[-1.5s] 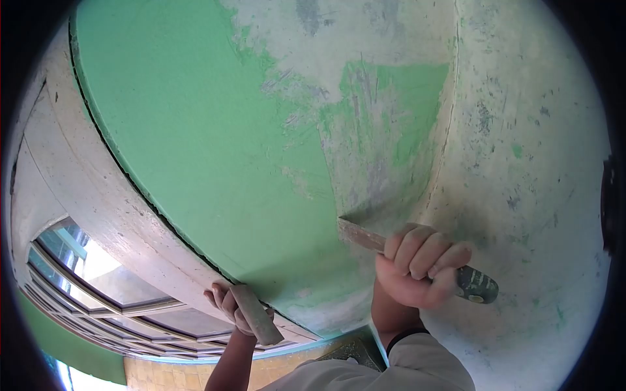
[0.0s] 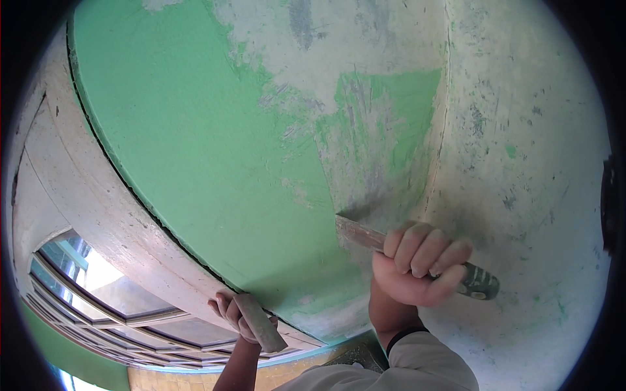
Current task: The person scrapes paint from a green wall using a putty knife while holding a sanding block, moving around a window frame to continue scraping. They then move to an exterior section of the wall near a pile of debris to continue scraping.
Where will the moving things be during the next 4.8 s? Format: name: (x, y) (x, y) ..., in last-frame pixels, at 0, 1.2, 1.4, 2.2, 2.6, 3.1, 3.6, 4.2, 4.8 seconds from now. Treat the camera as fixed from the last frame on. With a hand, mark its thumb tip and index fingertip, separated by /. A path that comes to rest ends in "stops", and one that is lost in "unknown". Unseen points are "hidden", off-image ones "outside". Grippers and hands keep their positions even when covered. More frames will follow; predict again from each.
putty knife with green-black handle: (416, 254) (411, 255) (432, 269) (414, 260) (429, 271) (417, 261) (410, 253) (409, 247) (388, 239)
right hand: (479, 285)/(451, 276) (466, 283)/(431, 269) (486, 298)/(453, 282) (475, 294)/(440, 276) (481, 299)/(448, 282) (475, 291)/(439, 275) (467, 283)/(433, 267) (472, 275)/(437, 260) (450, 236)/(417, 242)

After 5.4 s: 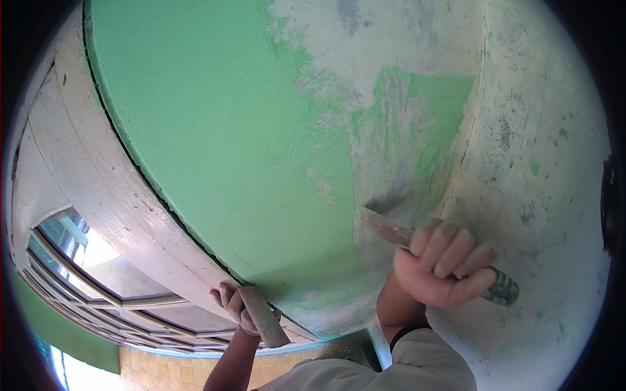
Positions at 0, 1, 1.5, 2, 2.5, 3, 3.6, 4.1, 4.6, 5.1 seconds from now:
putty knife with green-black handle: (438, 253) (462, 284) (440, 278) (427, 380) outside (463, 387) (380, 336) (373, 291) (378, 316) (379, 311)
rolled sandpaper block: (263, 317) (264, 316) (264, 316) (264, 314) (258, 316) (257, 319) (237, 310) stops
left hand: (279, 311)/(251, 294) (280, 310)/(247, 293) (282, 312)/(250, 294) (277, 310)/(251, 294) (272, 313)/(247, 294) (271, 323)/(248, 298) (247, 314)/(226, 291) stops
right hand: (494, 282)/(462, 271) (513, 326)/(485, 308) (483, 315)/(451, 291) outside/(408, 382) outside outside/(457, 378) (379, 312)/(371, 317) (364, 242)/(364, 268) (370, 271)/(373, 296) (369, 269)/(373, 292)

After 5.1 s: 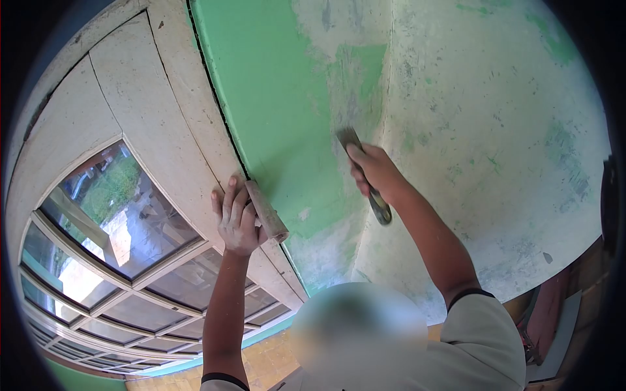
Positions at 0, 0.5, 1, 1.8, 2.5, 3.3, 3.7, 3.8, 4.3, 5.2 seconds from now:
putty knife with green-black handle: (364, 176) (350, 278) (340, 328) (343, 280) (423, 108) (405, 101) (405, 101) (370, 93) (403, 103) (404, 98)
rolled sandpaper block: (266, 211) (267, 214) (298, 302) (282, 325) (267, 319) (274, 320) (274, 319) (276, 318) (278, 323) (282, 323)
left hand: (272, 210)/(254, 196) (271, 215)/(253, 201) (319, 312)/(312, 299) (295, 325)/(297, 320) (276, 320)/(279, 313) (282, 318)/(284, 310) (282, 318)/(285, 310) (284, 318)/(287, 309) (285, 322)/(288, 313) (289, 322)/(292, 313)
right hand: (350, 148)/(356, 164) (337, 264)/(340, 272) (342, 335)/(332, 325) (340, 276)/(336, 267) (465, 109)/(448, 109) (446, 107)/(433, 108) (437, 103)/(428, 106) (392, 82)/(386, 87) (436, 106)/(432, 110) (445, 101)/(436, 103)

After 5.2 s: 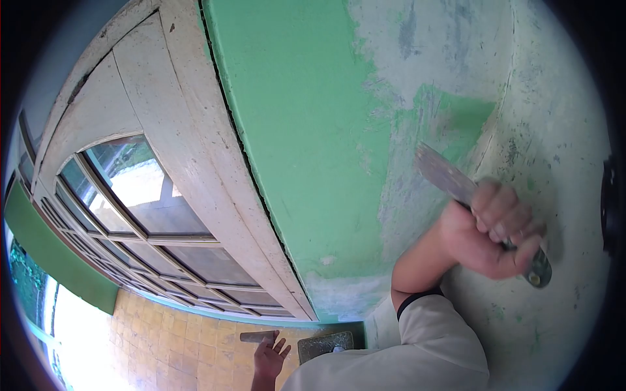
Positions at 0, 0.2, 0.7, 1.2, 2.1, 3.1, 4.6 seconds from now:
putty knife with green-black handle: (484, 208) (476, 194) (470, 179) (490, 196) (491, 184) (462, 167) (485, 166)
rolled sandpaper block: (258, 336) (259, 337) (262, 335) (263, 334) (261, 337) (260, 333) (265, 207)
left hand: (265, 340)/(272, 334) (265, 340)/(273, 335) (268, 339)/(276, 333) (269, 338)/(278, 331) (267, 340)/(274, 333) (267, 337)/(273, 331) (279, 199)/(258, 173)
right hand: (535, 245)/(521, 241) (531, 218)/(510, 222) (523, 190)/(498, 196) (547, 224)/(522, 230) (543, 202)/(517, 215) (510, 154)/(490, 174) (538, 169)/(509, 181)

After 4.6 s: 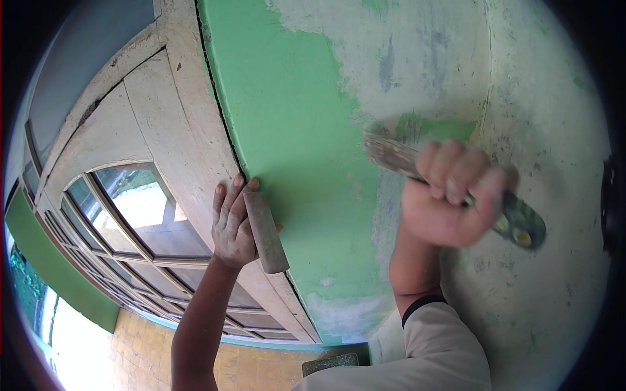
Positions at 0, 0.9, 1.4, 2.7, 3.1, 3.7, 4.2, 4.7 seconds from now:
putty knife with green-black handle: (455, 186) (440, 195) (443, 195) (451, 216) (475, 229) (445, 199) (428, 245) (363, 326)
right hand: (506, 182)/(479, 196) (485, 184)/(464, 199) (492, 193)/(476, 208) (510, 221)/(477, 235) (528, 237)/(495, 243) (515, 215)/(488, 220) (479, 248)/(450, 231) (372, 331)/(381, 323)

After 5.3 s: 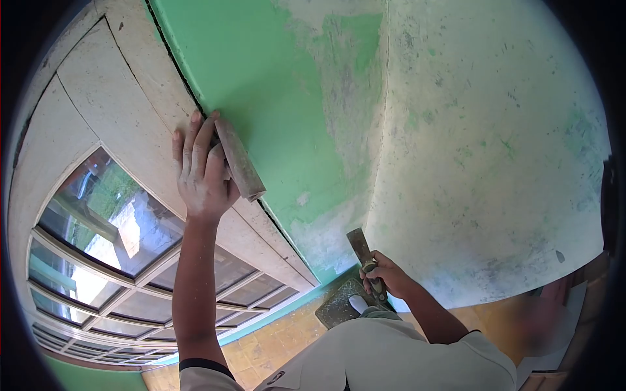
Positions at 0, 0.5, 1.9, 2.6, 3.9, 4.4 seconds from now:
putty knife with green-black handle: (369, 265) (368, 235) (361, 200) (371, 253) (343, 189) (344, 192)
right hand: (368, 266)/(364, 261) (362, 225)/(361, 236) (352, 182)/(357, 201) (362, 237)/(367, 253) (335, 168)/(341, 189) (337, 172)/(342, 193)

